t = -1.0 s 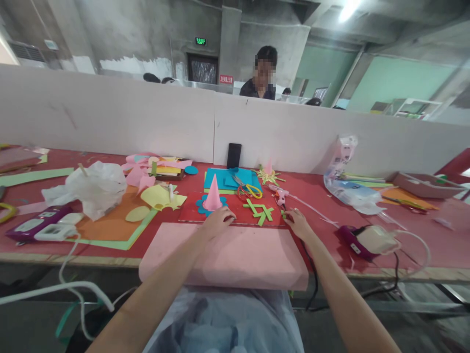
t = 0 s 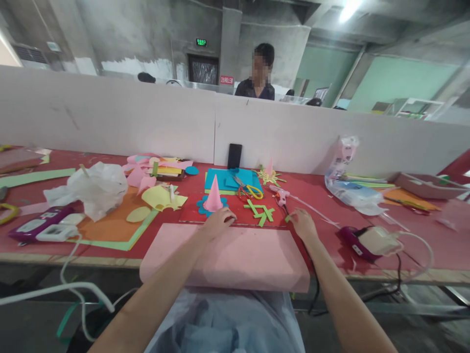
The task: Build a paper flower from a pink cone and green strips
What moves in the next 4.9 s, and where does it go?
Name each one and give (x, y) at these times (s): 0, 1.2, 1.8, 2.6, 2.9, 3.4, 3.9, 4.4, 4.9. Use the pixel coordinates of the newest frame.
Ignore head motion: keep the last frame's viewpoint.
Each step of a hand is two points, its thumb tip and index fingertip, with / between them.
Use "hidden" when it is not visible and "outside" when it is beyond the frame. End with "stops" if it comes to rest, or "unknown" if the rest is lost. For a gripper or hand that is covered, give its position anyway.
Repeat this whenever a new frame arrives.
blue paper flower cutout: (212, 208) (212, 208) (212, 208) (212, 208) (212, 208) (218, 211) (220, 214) stops
left hand: (234, 218)/(236, 219) (195, 200)/(192, 197) (200, 202)/(199, 199) (202, 205)/(201, 202) (202, 206)/(201, 202) (209, 203)/(209, 197) (219, 207)/(217, 196) (222, 208)/(218, 194) (225, 208)/(219, 193)
right hand: (291, 216)/(289, 217) (276, 212)/(276, 209) (278, 214)/(279, 212) (249, 195)/(249, 195) (257, 194)/(254, 194) (239, 199)/(234, 208) (230, 205)/(230, 210) stops

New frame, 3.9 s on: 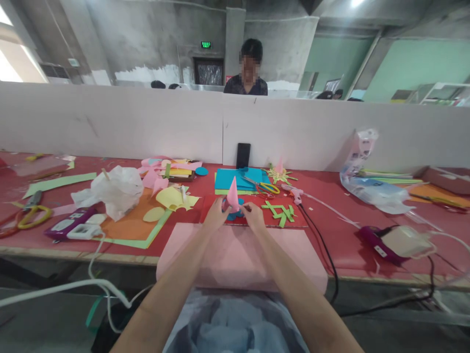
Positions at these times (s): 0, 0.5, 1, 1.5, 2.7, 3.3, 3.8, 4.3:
blue paper flower cutout: (234, 213) (235, 214) (237, 213) (239, 211) (241, 204) stops
left hand: (230, 206)/(227, 195) (233, 208)/(228, 194) (236, 207)/(229, 193) (238, 205)/(230, 190) (227, 192)/(226, 182) (241, 204)/(236, 191) stops
right hand: (240, 205)/(241, 209) (240, 204)/(243, 209) (242, 202)/(243, 209) (244, 200)/(245, 209) (249, 199)/(251, 207) (247, 201)/(250, 209) (246, 202)/(252, 210) (251, 198)/(251, 207)

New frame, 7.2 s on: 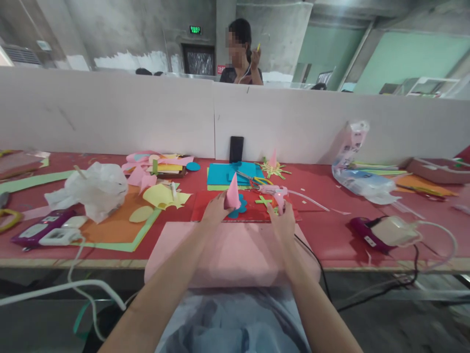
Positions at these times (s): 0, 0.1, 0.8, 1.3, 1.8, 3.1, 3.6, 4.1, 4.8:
pink hot glue gun: (279, 195) (275, 196) (257, 201) (257, 202) (257, 201) (284, 199) stops
left hand: (233, 208)/(229, 191) (234, 207)/(228, 191) (221, 200)/(224, 198) (222, 201)/(224, 199) (222, 201)/(224, 198) (234, 204)/(227, 192) stops
right hand: (270, 204)/(282, 200) (268, 205)/(279, 201) (261, 213)/(265, 202) (263, 213)/(265, 203) (265, 212)/(265, 201) (286, 204)/(289, 202) (277, 218)/(275, 215) unknown

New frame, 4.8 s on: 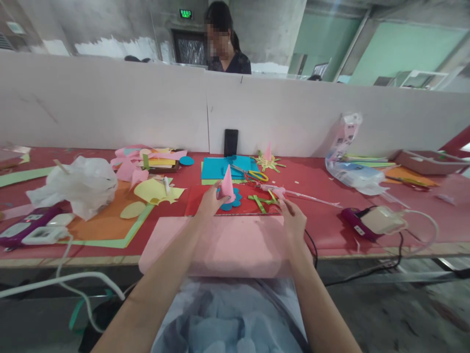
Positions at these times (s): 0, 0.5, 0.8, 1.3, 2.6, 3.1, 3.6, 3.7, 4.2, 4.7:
green paper strip: hidden (277, 199) (256, 186) (259, 183) hidden hidden (264, 197) (255, 196) (231, 199) (232, 207)
green paper strip: hidden hidden hidden hidden (237, 194) (237, 195) (242, 230) stops
left hand: (228, 197)/(222, 181) (219, 186)/(217, 179) (212, 183)/(217, 187) (228, 192)/(232, 201) (239, 205)/(239, 194) (240, 206)/(238, 212) (231, 195)/(235, 203) (228, 190)/(231, 200) (228, 193)/(226, 200) (228, 194)/(227, 198)
right hand: (282, 202)/(281, 200) (283, 198)/(281, 194) (262, 191)/(261, 187) (258, 197)/(257, 194) unknown

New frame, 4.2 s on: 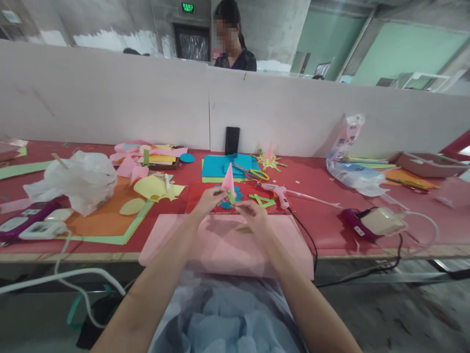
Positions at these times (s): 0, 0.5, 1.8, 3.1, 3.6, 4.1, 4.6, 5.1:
green paper strip: (232, 197) (233, 205) (228, 206) stops
left hand: (229, 191)/(227, 198) (229, 192)/(228, 197) (225, 201)/(224, 201) (226, 203)/(227, 201) (226, 203)/(228, 202) (225, 199)/(225, 204) stops
right hand: (239, 209)/(237, 207) (237, 213)/(234, 212) (230, 219)/(228, 222) (231, 220)/(227, 222) (232, 215)/(230, 220) (231, 213)/(229, 204) (226, 215)/(228, 202) (227, 214)/(229, 200)

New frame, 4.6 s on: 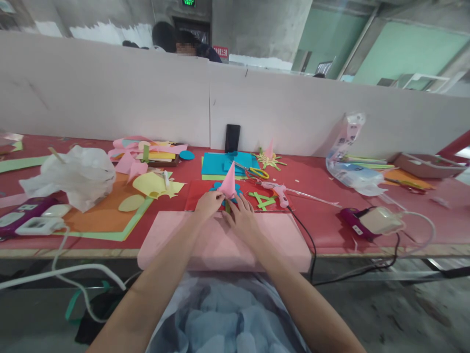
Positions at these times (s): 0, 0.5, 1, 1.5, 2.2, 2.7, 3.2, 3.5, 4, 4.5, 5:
green paper strip: (227, 206) (226, 205) (225, 205) (226, 206) (226, 206) (216, 203) hidden hidden hidden hidden hidden
green paper strip: hidden hidden hidden hidden (245, 227) (245, 227) (245, 227) (240, 226) (241, 206) (232, 198) (233, 193)
left hand: (223, 195)/(224, 200) (223, 194)/(225, 195) (220, 194)/(220, 196) (219, 194)/(220, 197) (232, 166)/(231, 164) (234, 163)/(235, 162) (232, 200)/(231, 204) (231, 197)/(230, 202) (232, 202)/(233, 205) (229, 197)/(230, 198) (224, 188)/(224, 189)
right hand: (226, 213)/(228, 200) (227, 212)/(229, 198) (226, 211)/(228, 198) (224, 211)/(226, 198) (273, 203)/(268, 196) (272, 204)/(267, 199) (246, 217)/(248, 215) (240, 225)/(246, 223) (237, 198)/(241, 200) (236, 200)/(236, 200) (240, 197)/(240, 200)

